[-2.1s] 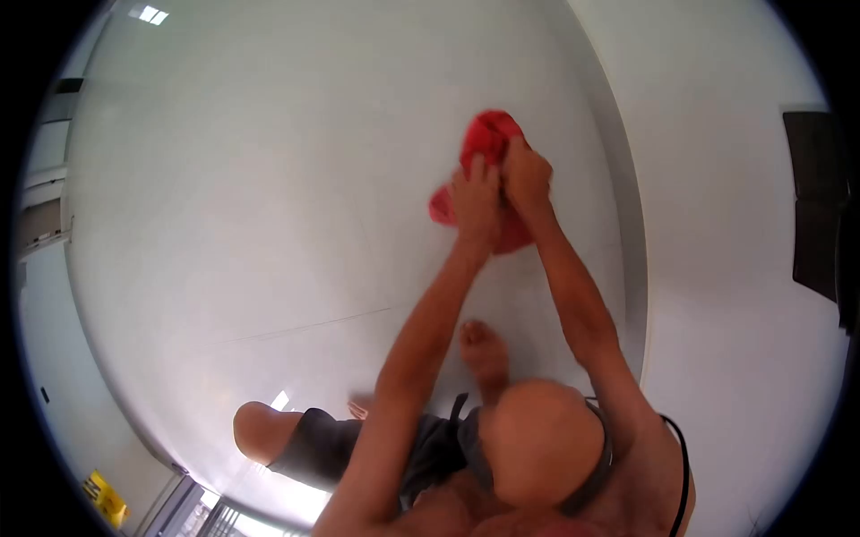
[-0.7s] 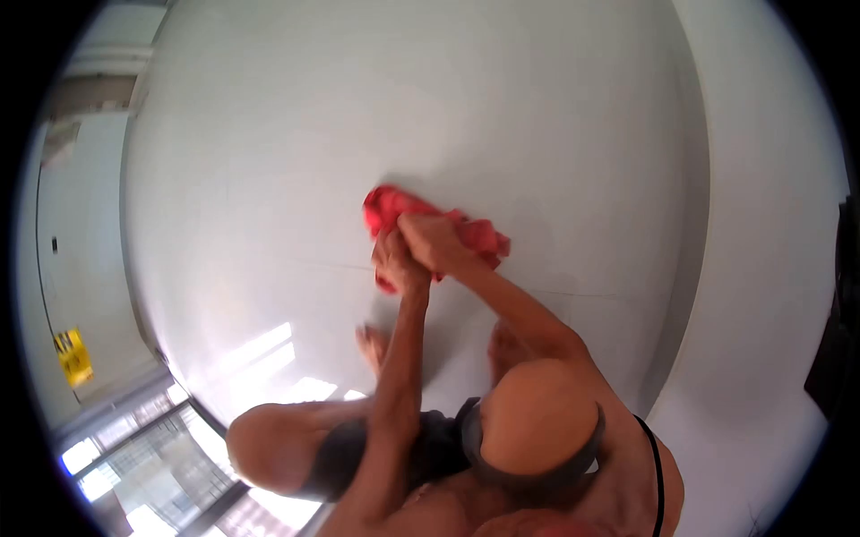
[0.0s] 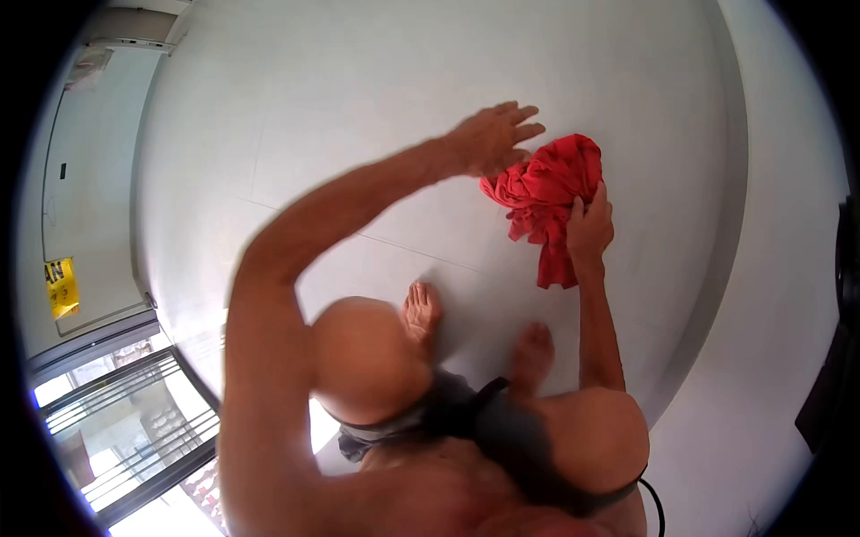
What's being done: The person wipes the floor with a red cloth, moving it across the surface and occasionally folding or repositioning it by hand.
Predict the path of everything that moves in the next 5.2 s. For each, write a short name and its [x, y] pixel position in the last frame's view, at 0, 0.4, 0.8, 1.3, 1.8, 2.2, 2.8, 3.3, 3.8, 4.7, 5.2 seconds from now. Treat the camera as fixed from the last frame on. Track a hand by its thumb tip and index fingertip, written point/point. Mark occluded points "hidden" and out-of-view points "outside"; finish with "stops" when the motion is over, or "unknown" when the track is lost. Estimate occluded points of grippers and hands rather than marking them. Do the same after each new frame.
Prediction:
red cloth: [552, 191] [562, 204] [528, 163] [369, 242] [433, 112] [556, 166] [350, 139] [340, 166] [562, 143] [406, 167] [454, 155]
left hand: [526, 163]/[541, 134] [551, 211]/[559, 175] [525, 198]/[528, 181] [348, 256]/[330, 246] [447, 139]/[428, 111] [555, 191]/[555, 181] [369, 170]/[342, 145] [361, 177]/[334, 169] [550, 164]/[557, 143] [407, 174]/[383, 155] [449, 176]/[442, 149]
right hand: [575, 198]/[596, 184] [582, 225]/[595, 184] [538, 184]/[558, 164] [341, 251]/[338, 227] [446, 123]/[448, 110] [578, 188]/[589, 200] [356, 149]/[360, 131] [351, 181]/[350, 160] [566, 164]/[578, 161] [393, 167]/[400, 144] [461, 174]/[476, 156]

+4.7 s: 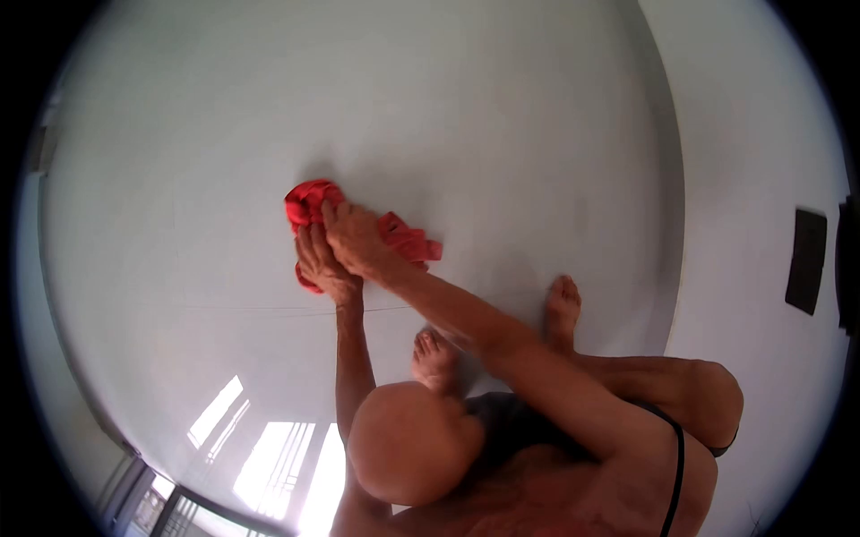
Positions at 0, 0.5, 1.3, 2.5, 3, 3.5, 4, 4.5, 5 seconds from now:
red cloth: [347, 226] [413, 199] [243, 448] [516, 261] [332, 263] [280, 276] [480, 280] [408, 252] [421, 248]
left hand: [351, 233]/[316, 222] [416, 225]/[404, 199] [263, 457]/[236, 452] [509, 290]/[530, 271] [339, 295]/[323, 269] [323, 303]/[279, 281] [479, 303]/[489, 284] [400, 276]/[403, 250] [406, 267]/[416, 231]
right hand: [331, 230]/[330, 201] [425, 217]/[435, 191] [262, 461]/[257, 449] [521, 274]/[541, 265] [331, 279]/[350, 252] [297, 293]/[294, 266] [488, 287]/[501, 276] [412, 264]/[424, 250] [428, 252]/[438, 228]

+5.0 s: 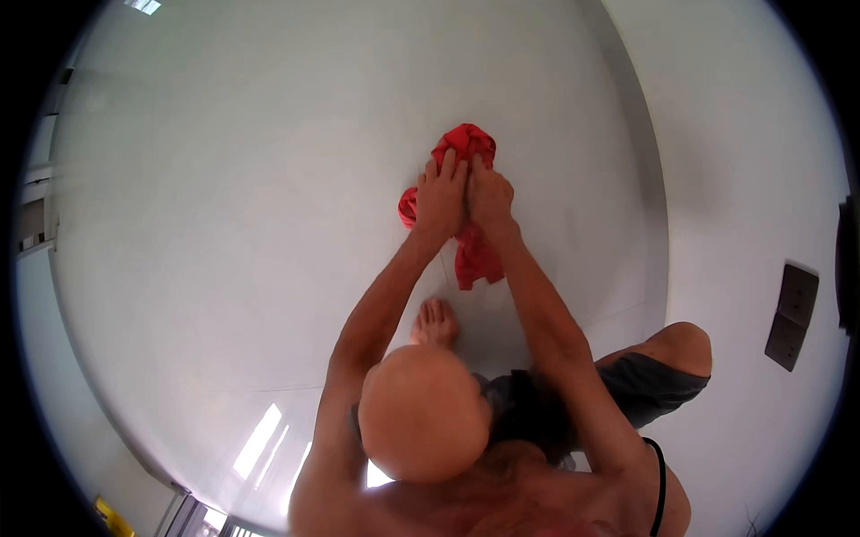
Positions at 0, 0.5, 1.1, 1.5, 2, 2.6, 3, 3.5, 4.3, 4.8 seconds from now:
red cloth: [468, 177] [466, 189] [463, 221] [465, 222] [439, 215] [423, 220] [414, 214] [413, 210] [410, 204] [434, 157]
left hand: [457, 195]/[462, 161] [457, 205]/[460, 176] [449, 246]/[457, 219] [459, 244]/[464, 216] [433, 238]/[432, 213] [401, 218]/[396, 190] [395, 211]/[389, 184] unknown
right hand: [473, 180]/[478, 162] [468, 193]/[473, 167] [467, 223]/[473, 199] [470, 227]/[475, 199] [442, 225]/[448, 200] [479, 176]/[489, 181] [470, 161]/[481, 166] [471, 157]/[481, 164] [423, 226]/[432, 221] [442, 178]/[451, 166]

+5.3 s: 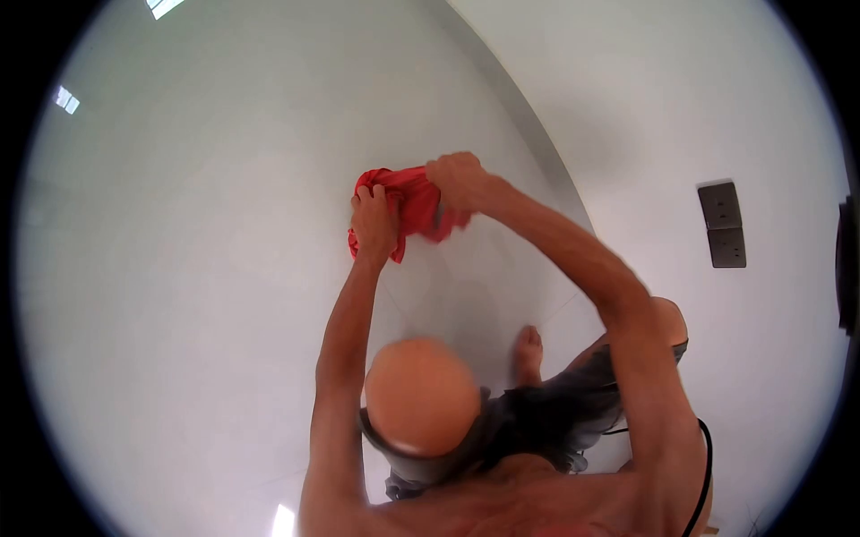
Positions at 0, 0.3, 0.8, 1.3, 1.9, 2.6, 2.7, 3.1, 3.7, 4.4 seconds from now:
red cloth: [411, 204] [441, 211] [440, 219] [472, 220] [497, 189] [445, 152] [465, 185] [494, 171] [445, 192] [486, 178]
left hand: [393, 199]/[382, 196] [422, 226]/[415, 218] [409, 258]/[401, 213] [478, 250]/[485, 230] [487, 197]/[493, 189] [440, 156]/[441, 146] [458, 194]/[461, 181] [489, 174]/[493, 161] [437, 206]/[439, 189] [478, 185]/[481, 171]
right hand: [447, 191]/[445, 188] [493, 214]/[491, 214] [461, 215]/[477, 193] [488, 225]/[488, 210] [507, 195]/[510, 190] [453, 161]/[455, 153] [478, 193]/[483, 187] [498, 158]/[506, 153] [459, 203]/[457, 191] [497, 170]/[511, 155]

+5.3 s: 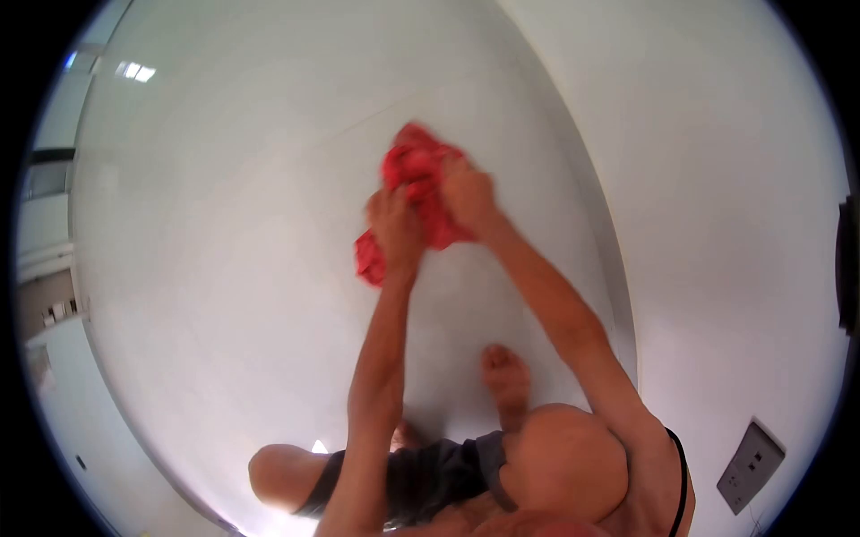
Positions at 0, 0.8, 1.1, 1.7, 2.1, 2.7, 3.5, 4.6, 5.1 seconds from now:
red cloth: [419, 196] [298, 271] [290, 302] [387, 270] [360, 283] [363, 283] [257, 361] [254, 377] [284, 322]
left hand: [405, 202]/[408, 185] [313, 297]/[300, 285] [304, 312]/[290, 305] [373, 286]/[378, 265] [291, 315]/[286, 291] [369, 298]/[361, 278] [272, 371]/[262, 365] [256, 388]/[245, 386] [309, 324]/[291, 311]
right hand: [449, 175]/[450, 157] [314, 268]/[315, 258] [311, 300]/[299, 277] [409, 268]/[409, 236] [394, 278]/[384, 251] [415, 271]/[402, 225] [278, 360]/[262, 344] [298, 366]/[284, 346] [343, 297]/[345, 271]

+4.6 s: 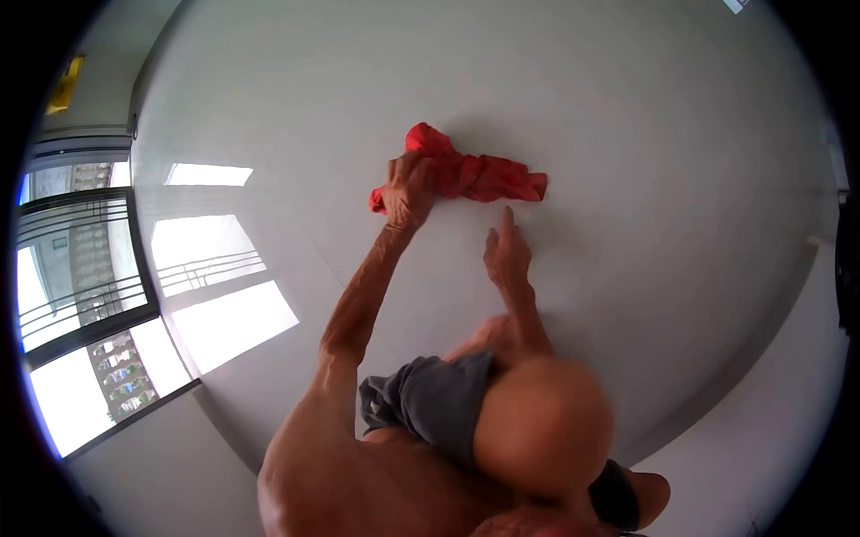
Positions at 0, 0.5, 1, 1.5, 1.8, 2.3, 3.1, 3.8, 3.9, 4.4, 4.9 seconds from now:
red cloth: [454, 172] [555, 216] [474, 98] [626, 249] [620, 240] [602, 258] [636, 294] [516, 166] [518, 169] [621, 301] [474, 204]
left hand: [433, 174]/[433, 159] [565, 252]/[582, 235] [502, 118]/[508, 103] [589, 290]/[610, 276] [579, 282]/[599, 272] [588, 266]/[630, 235] [630, 300]/[653, 297] [505, 183]/[507, 158] [510, 185]/[513, 160] [613, 316]/[631, 305] [455, 224]/[452, 201]
right hand: [490, 232]/[509, 207] [594, 281]/[612, 274] [590, 278]/[604, 265] [626, 307]/[639, 307] [629, 220]/[650, 211] [613, 271]/[621, 251] [637, 318]/[652, 322] [521, 184]/[541, 169] [528, 189]/[546, 172] [620, 328]/[635, 326] [472, 227]/[490, 206]

